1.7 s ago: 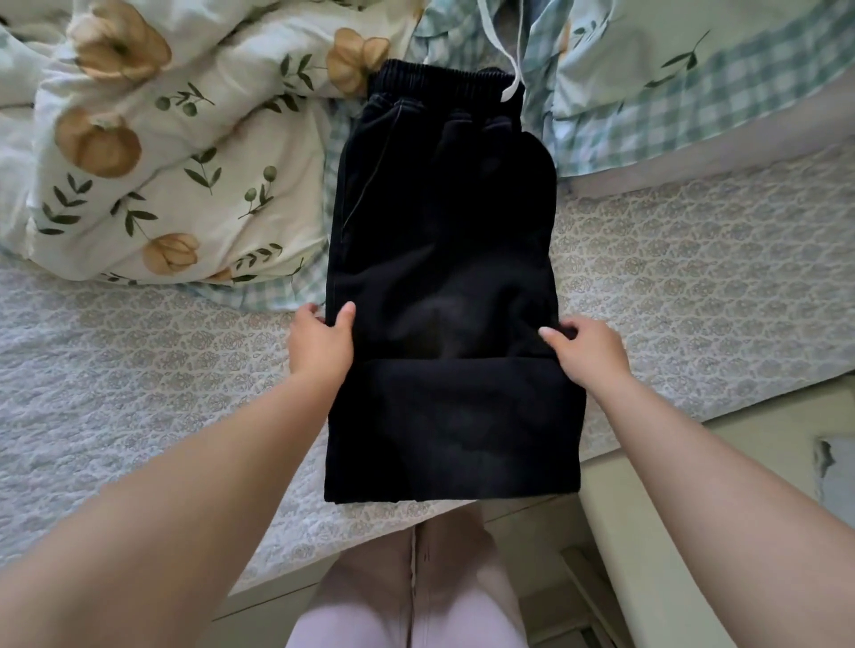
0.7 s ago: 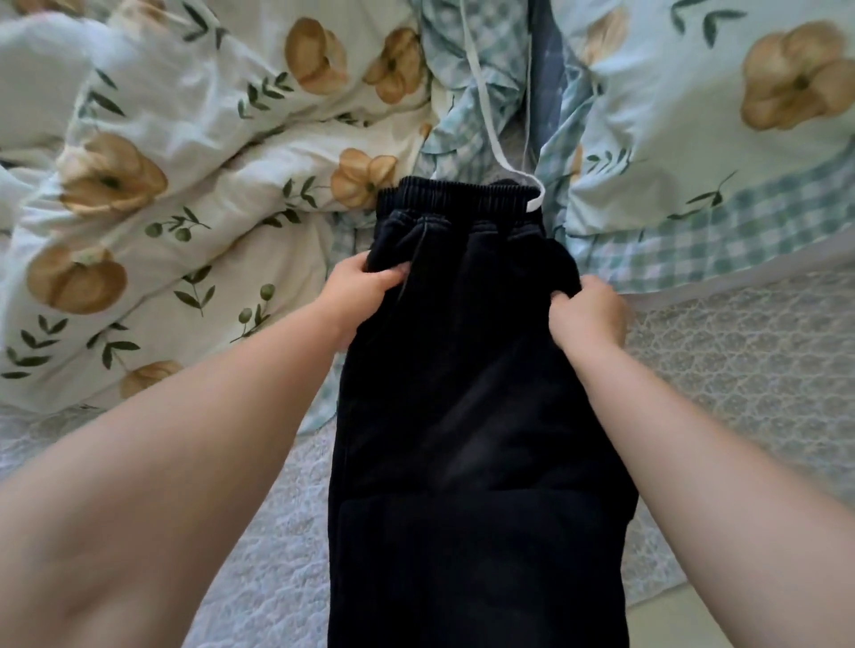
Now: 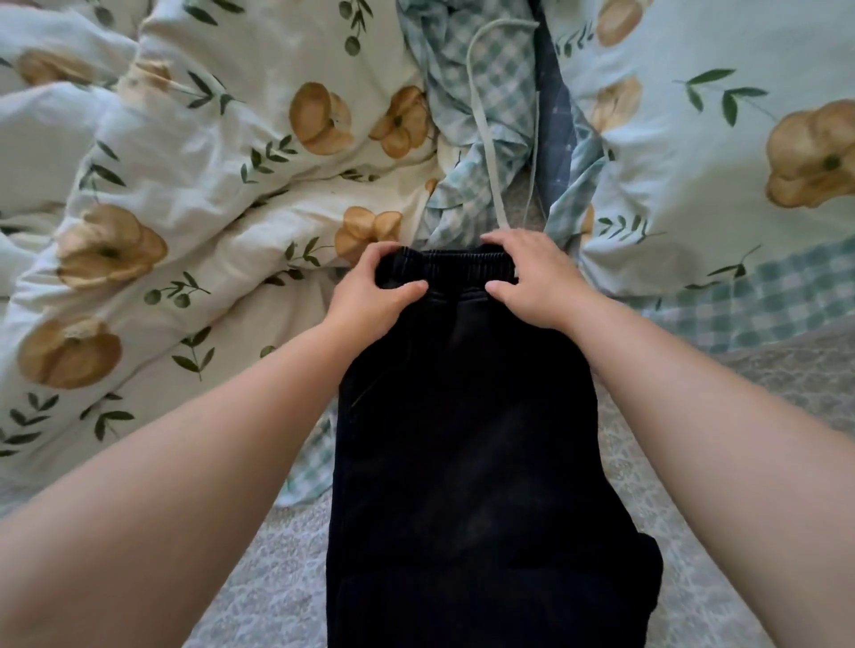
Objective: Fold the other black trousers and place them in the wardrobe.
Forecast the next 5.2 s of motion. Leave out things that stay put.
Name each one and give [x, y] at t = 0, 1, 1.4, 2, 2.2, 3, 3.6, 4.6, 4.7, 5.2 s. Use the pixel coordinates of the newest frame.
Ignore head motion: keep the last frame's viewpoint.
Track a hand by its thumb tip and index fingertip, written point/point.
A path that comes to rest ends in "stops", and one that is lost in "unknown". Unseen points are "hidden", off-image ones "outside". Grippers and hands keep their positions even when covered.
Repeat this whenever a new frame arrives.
black trousers with white drawstring: [470, 468] [480, 435] [476, 437] [473, 478] [459, 505] [476, 492] [478, 498] [487, 643] [488, 608] [477, 586]
left hand: [425, 278]/[406, 246] [479, 339]/[482, 284] [473, 348]/[483, 280] [398, 332]/[415, 309] [382, 409]/[400, 386] outside/[411, 603] outside outside [359, 619]/[360, 577] [363, 583]/[327, 581]
right hand: [486, 279]/[484, 227] [500, 242]/[521, 259] [515, 201]/[504, 226] [476, 334]/[479, 340] [454, 424]/[451, 409] outside/[509, 635] outside/[555, 627] outside [613, 637]/[615, 603] [614, 567]/[644, 559]

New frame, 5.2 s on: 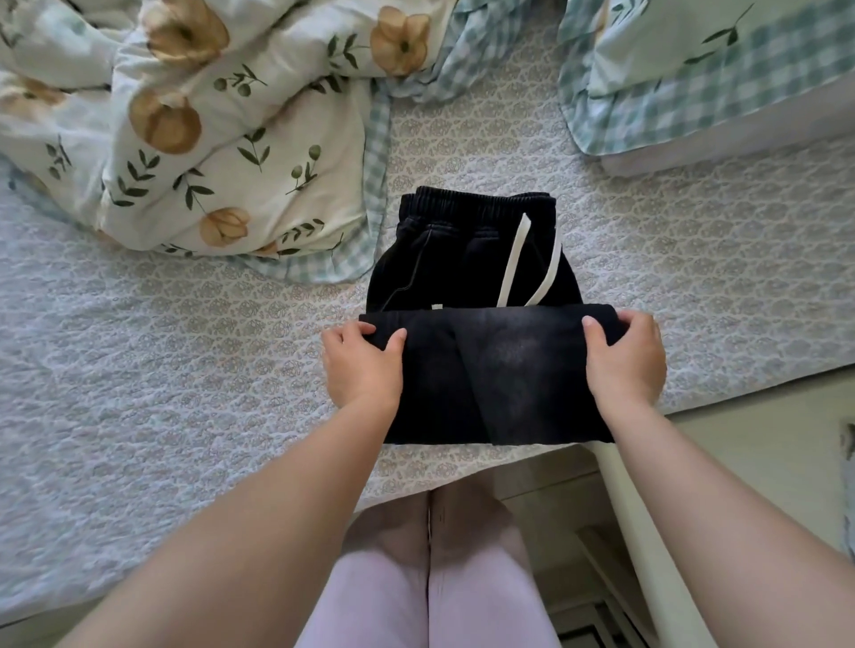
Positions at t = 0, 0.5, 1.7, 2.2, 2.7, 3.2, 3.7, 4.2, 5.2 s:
black trousers with white drawstring: [484, 331] [484, 330] [487, 325] [494, 318] [480, 322] [484, 322] [486, 321] [481, 326] [480, 382]
left hand: [396, 325]/[368, 329] [386, 319]/[372, 333] [374, 390]/[361, 406] [344, 357]/[347, 383] [349, 400]/[349, 418] [378, 430]/[373, 428] [354, 426]/[348, 437] [349, 403]/[338, 411] [375, 421]/[409, 394]
right hand: [593, 315]/[619, 316] [604, 321]/[612, 338] [613, 401]/[631, 409] [678, 368]/[674, 378] [629, 399]/[624, 403] [605, 442]/[600, 447] [634, 433]/[630, 432] [614, 407]/[626, 408] [573, 440]/[547, 417]

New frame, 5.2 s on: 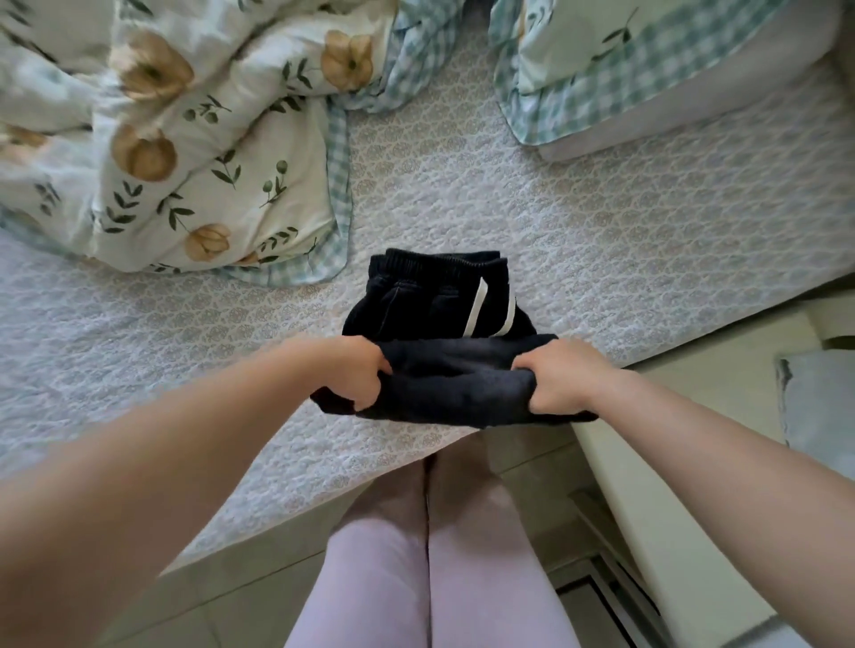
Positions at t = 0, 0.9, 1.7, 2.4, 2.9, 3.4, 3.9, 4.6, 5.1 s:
black trousers with white drawstring: [449, 354] [455, 346] [457, 349] [554, 516] hidden hidden hidden hidden hidden
left hand: [360, 397]/[390, 373] [447, 373]/[427, 319] [395, 343]/[386, 368] [436, 376]/[406, 354] outside unknown
right hand: [533, 393]/[511, 378] [480, 361]/[489, 315] [514, 344]/[503, 355] [718, 593]/[630, 512] outside unknown

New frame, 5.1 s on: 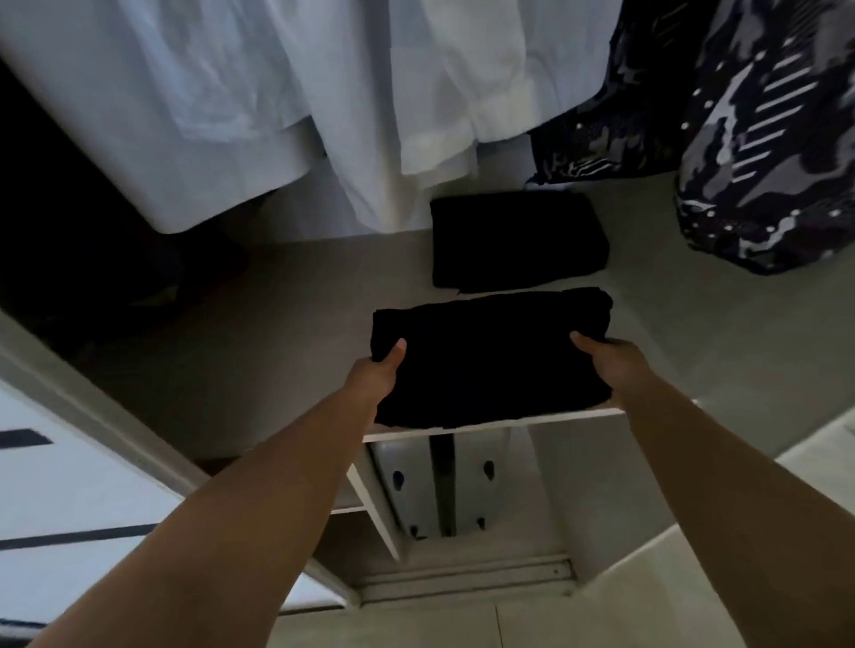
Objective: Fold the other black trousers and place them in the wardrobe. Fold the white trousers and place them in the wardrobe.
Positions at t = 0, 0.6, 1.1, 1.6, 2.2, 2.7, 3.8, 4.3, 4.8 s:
black trousers with white drawstring: [492, 358] [481, 359] [521, 322] [538, 302] [538, 308] [538, 308] hidden hidden hidden
left hand: [406, 334]/[392, 364] [476, 404]/[463, 339] [509, 373]/[508, 305] [530, 353]/[523, 291] [433, 353]/[412, 313] [297, 521]/[274, 457] unknown
right hand: [565, 332]/[573, 348] [472, 374]/[486, 333] [517, 360]/[530, 307] [538, 340]/[550, 290] [453, 336]/[454, 297] [339, 464]/[313, 421] outside outside outside

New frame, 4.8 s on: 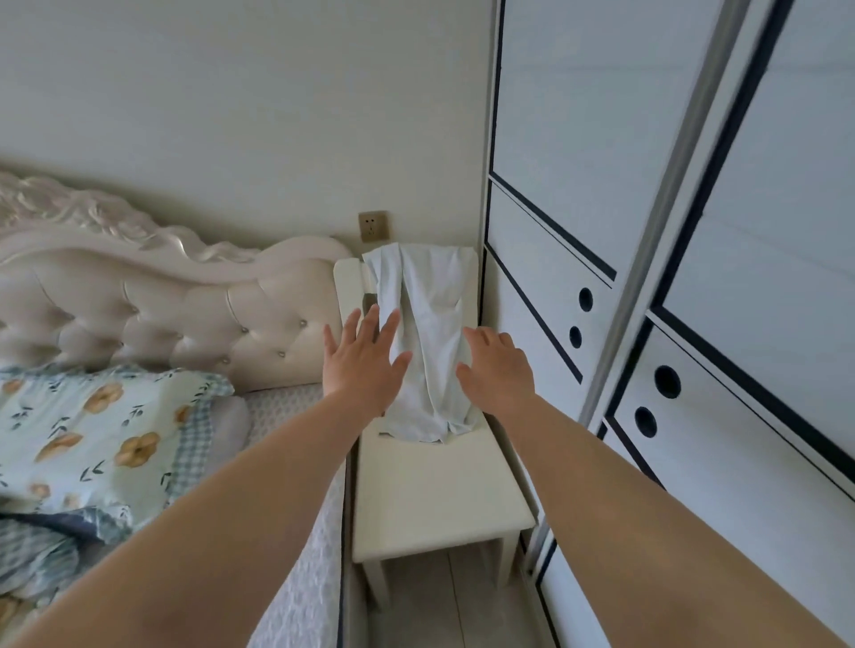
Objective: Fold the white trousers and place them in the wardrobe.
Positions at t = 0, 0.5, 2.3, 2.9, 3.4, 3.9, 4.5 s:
white trousers: [425, 334] [425, 334] [423, 317] [427, 308] [425, 312] [427, 303] [414, 300]
left hand: [407, 345]/[392, 300] [398, 292]/[388, 263] [388, 253]/[383, 254] [397, 240]/[390, 256] [392, 288]/[398, 278] [386, 226]/[362, 234] [349, 225]/[343, 234]
right hand: [460, 356]/[465, 322] [435, 302]/[442, 284] [451, 249]/[451, 256] [444, 291]/[444, 291] [407, 253]/[406, 256] [397, 251]/[393, 241] [455, 239]/[463, 226]

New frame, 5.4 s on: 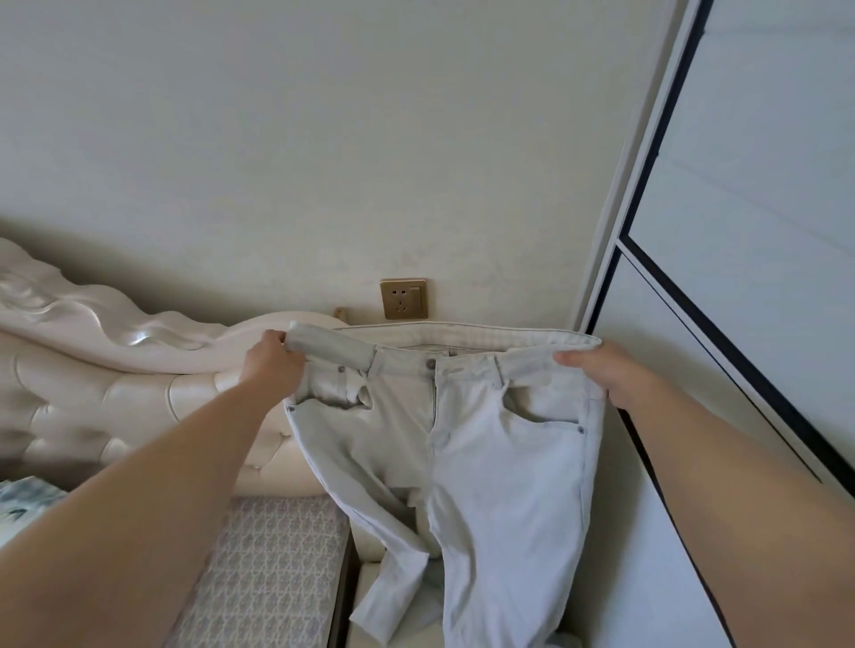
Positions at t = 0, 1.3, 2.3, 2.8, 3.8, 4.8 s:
white trousers: [461, 468] [388, 439] [426, 456] [402, 455] [318, 467] hidden
left hand: [287, 346]/[285, 346] [128, 217]/[160, 210] [400, 191]/[417, 208] [330, 225]/[342, 242] [31, 204]/[73, 250] unknown
right hand: [548, 361]/[556, 356] [613, 139]/[600, 146] [471, 162]/[423, 208] [458, 375]/[489, 345] [343, 162]/[370, 165] unknown

